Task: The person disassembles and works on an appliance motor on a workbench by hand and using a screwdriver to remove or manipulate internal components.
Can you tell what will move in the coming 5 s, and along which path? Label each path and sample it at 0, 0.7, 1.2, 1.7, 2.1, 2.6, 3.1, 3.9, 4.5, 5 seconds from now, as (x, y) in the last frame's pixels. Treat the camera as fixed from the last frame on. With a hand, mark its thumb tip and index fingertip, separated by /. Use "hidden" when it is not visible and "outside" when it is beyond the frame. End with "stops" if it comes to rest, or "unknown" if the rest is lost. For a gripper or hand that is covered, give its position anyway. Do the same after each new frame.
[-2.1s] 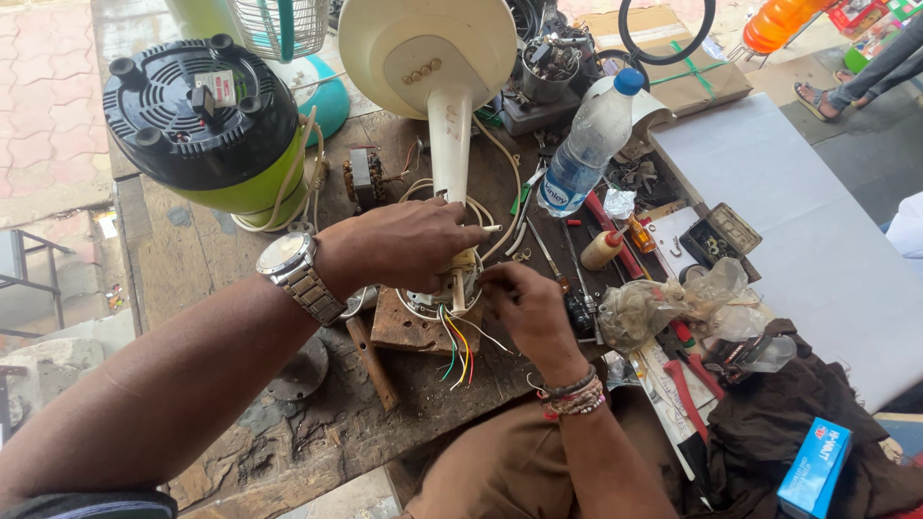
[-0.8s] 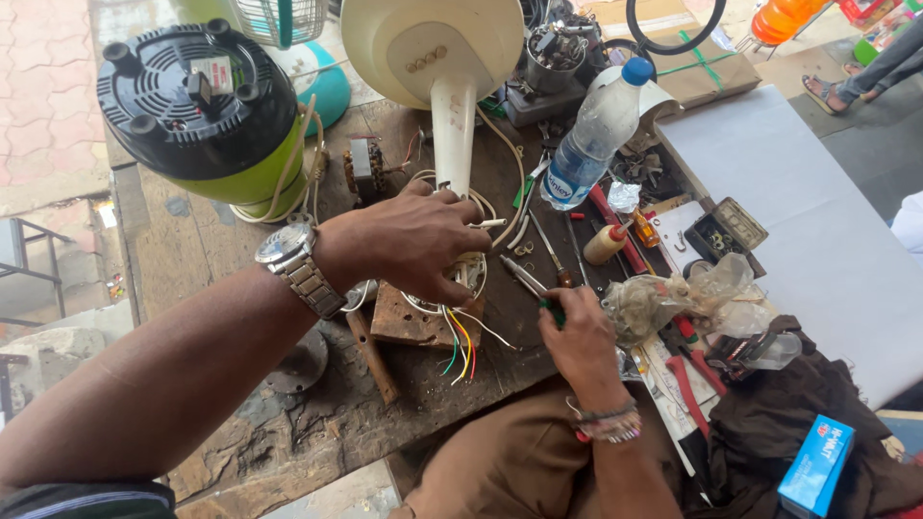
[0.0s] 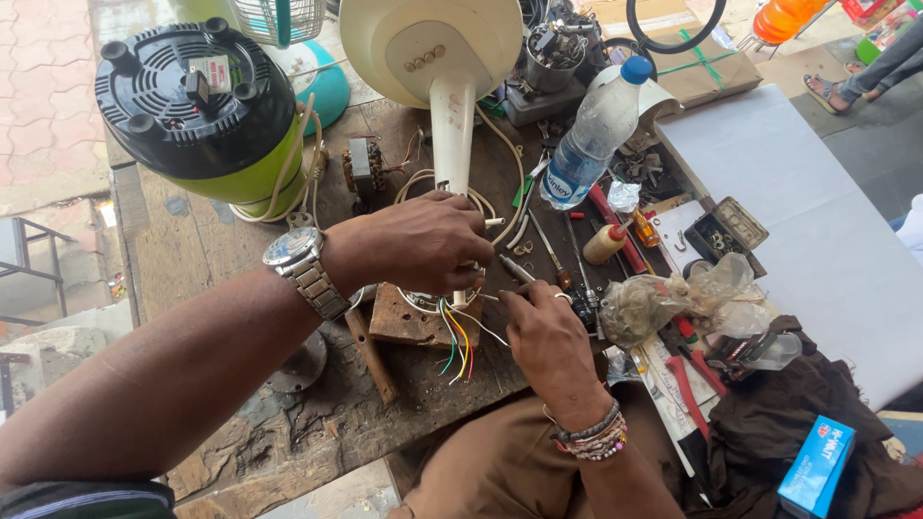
green-handled screwdriver: (498, 300) (495, 299) (491, 298) (489, 297) (491, 301) (488, 299) (507, 320) stops
fan motor cover with cream gearbox: (456, 283) (453, 287) (455, 289) (456, 289) (457, 290) (458, 291) (429, 238) stops
left hand: (477, 287)/(471, 270) (480, 282)/(470, 273) (478, 282)/(471, 274) (479, 283)/(472, 275) (483, 284)/(472, 275) (480, 286)/(471, 277) (469, 309)/(476, 298) (486, 298)/(465, 285) stops

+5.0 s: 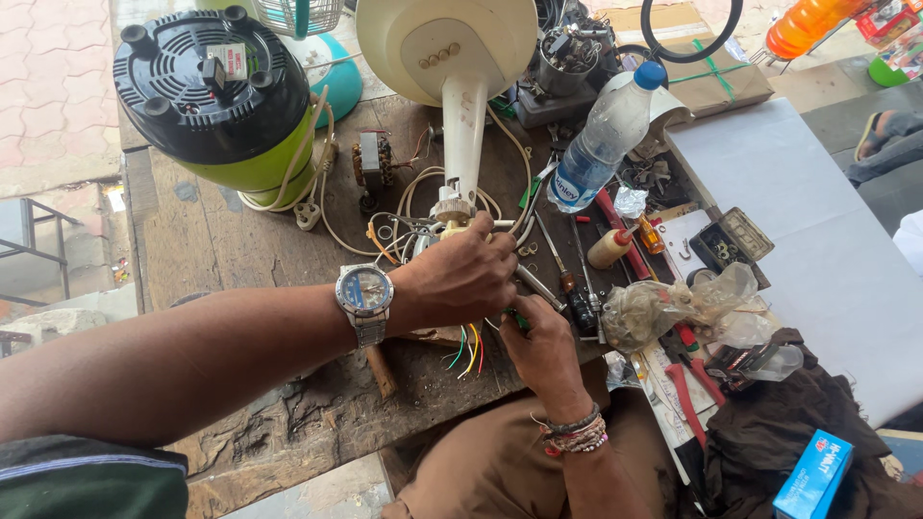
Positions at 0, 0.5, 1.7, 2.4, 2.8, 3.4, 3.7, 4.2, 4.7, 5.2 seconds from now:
right hand: (504, 319)/(506, 305) (505, 317)/(506, 304) (505, 317)/(506, 302) (504, 318)/(505, 303) (504, 317)/(505, 302) (504, 315)/(505, 301) (505, 316)/(506, 302) (506, 317)/(505, 301) (503, 318)/(505, 305) (525, 329)/(525, 309)

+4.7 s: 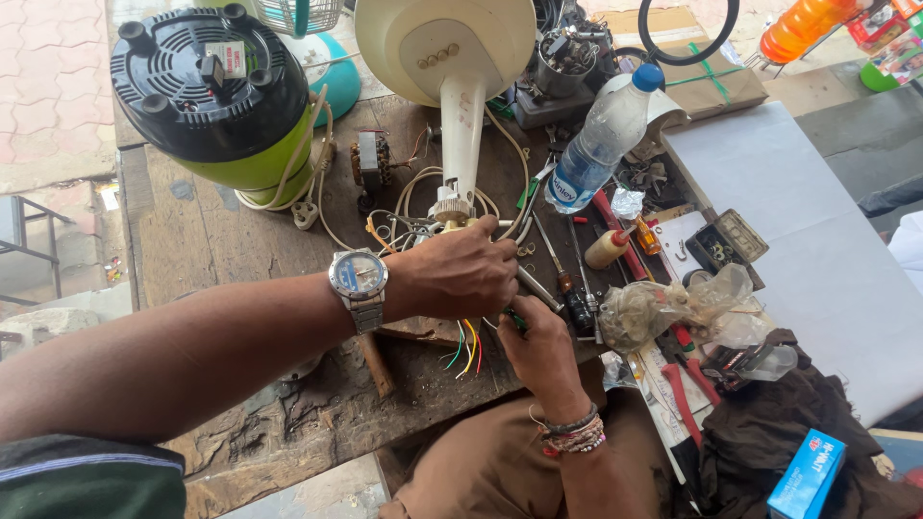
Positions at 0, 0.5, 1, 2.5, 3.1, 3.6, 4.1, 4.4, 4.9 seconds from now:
green-handled screwdriver: (515, 317) (518, 320) hidden (521, 319) (517, 320) (512, 308) (506, 288) (506, 294) (493, 295)
fan motor cover with cream gearbox: (444, 231) (445, 229) (456, 230) (458, 258) stops
left hand: (503, 299)/(477, 287) (498, 301)/(470, 289) (498, 321)/(485, 298) (453, 278)/(469, 216) (448, 272)/(460, 220) (448, 274)/(465, 216) stops
right hand: (502, 318)/(504, 305) (523, 330)/(524, 309) (526, 291)/(506, 281) (525, 328)/(531, 315) (509, 321)/(509, 301) (503, 313)/(497, 288) (530, 299)/(498, 278) (521, 314)/(502, 284) (508, 305)/(487, 288)

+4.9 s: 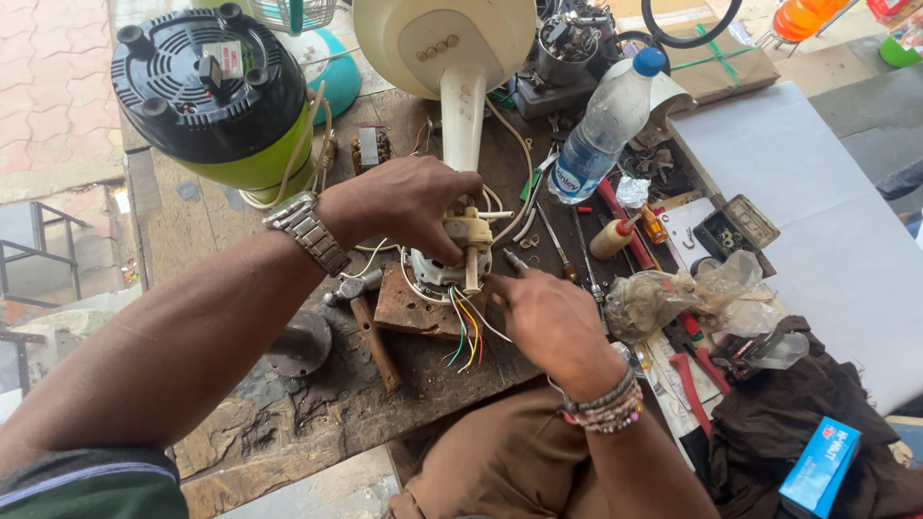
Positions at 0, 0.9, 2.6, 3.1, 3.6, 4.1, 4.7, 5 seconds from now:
green-handled screwdriver: (495, 288) (494, 327) stops
fan motor cover with cream gearbox: (457, 247) (457, 236) (459, 109) (451, 89) (429, 73) stops
left hand: (452, 263)/(462, 204) (453, 258)/(467, 199) (447, 83)/(464, 109) (429, 66)/(446, 91) (407, 45)/(437, 73) (410, 48)/(440, 73) stops
right hand: (511, 298)/(490, 281) (492, 297)/(513, 248) unknown

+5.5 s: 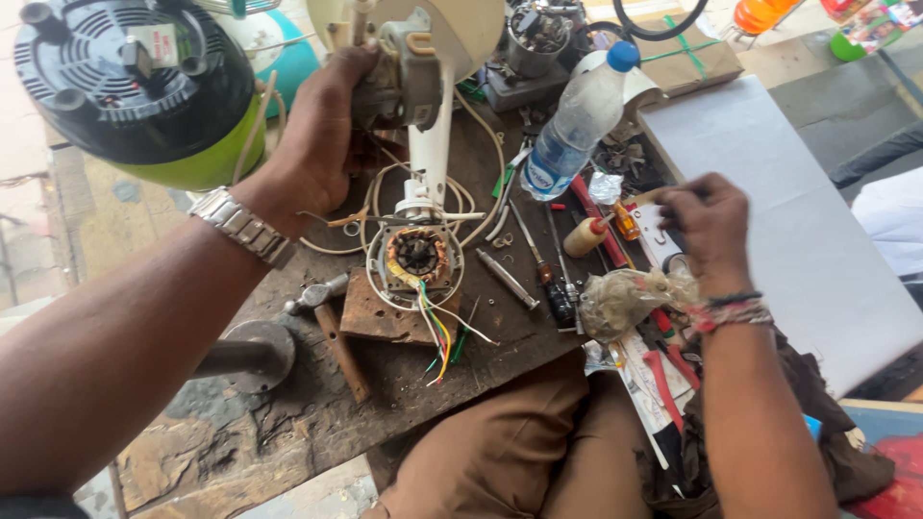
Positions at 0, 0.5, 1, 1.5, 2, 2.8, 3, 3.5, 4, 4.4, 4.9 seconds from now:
right hand: (666, 194)/(669, 193) (431, 256)/(419, 232) (421, 262)/(422, 238) (609, 188)/(609, 172) (714, 244)/(714, 234) (713, 227)/(715, 222) (713, 219)/(719, 216) (725, 224)/(716, 218) (730, 235)/(703, 235) (724, 238)/(699, 234) (724, 236)/(705, 228)

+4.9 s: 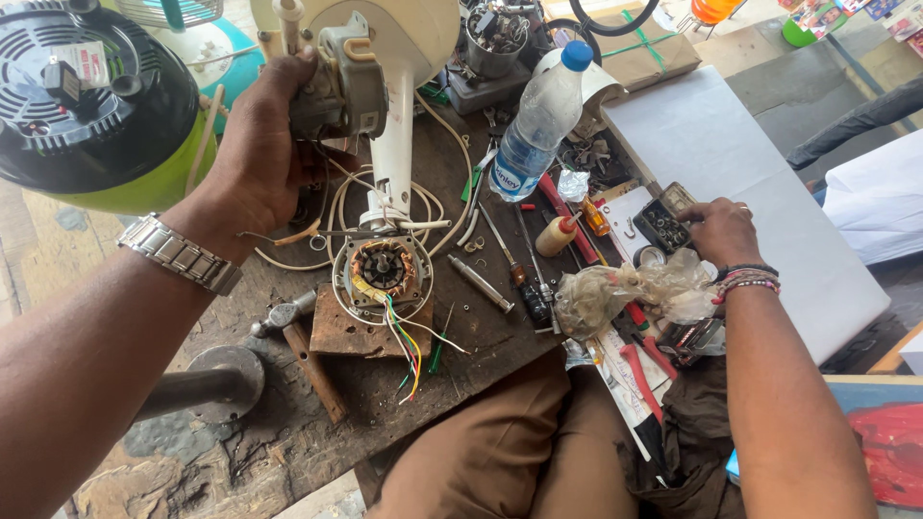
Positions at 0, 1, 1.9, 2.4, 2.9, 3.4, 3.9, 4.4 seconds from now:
right hand: (695, 229)/(677, 222) (669, 242)/(665, 230) (683, 226)/(680, 216) (684, 227)/(681, 223) (685, 211)/(685, 203) (668, 233)/(671, 223) (665, 239)/(670, 228) (676, 237)/(679, 224)

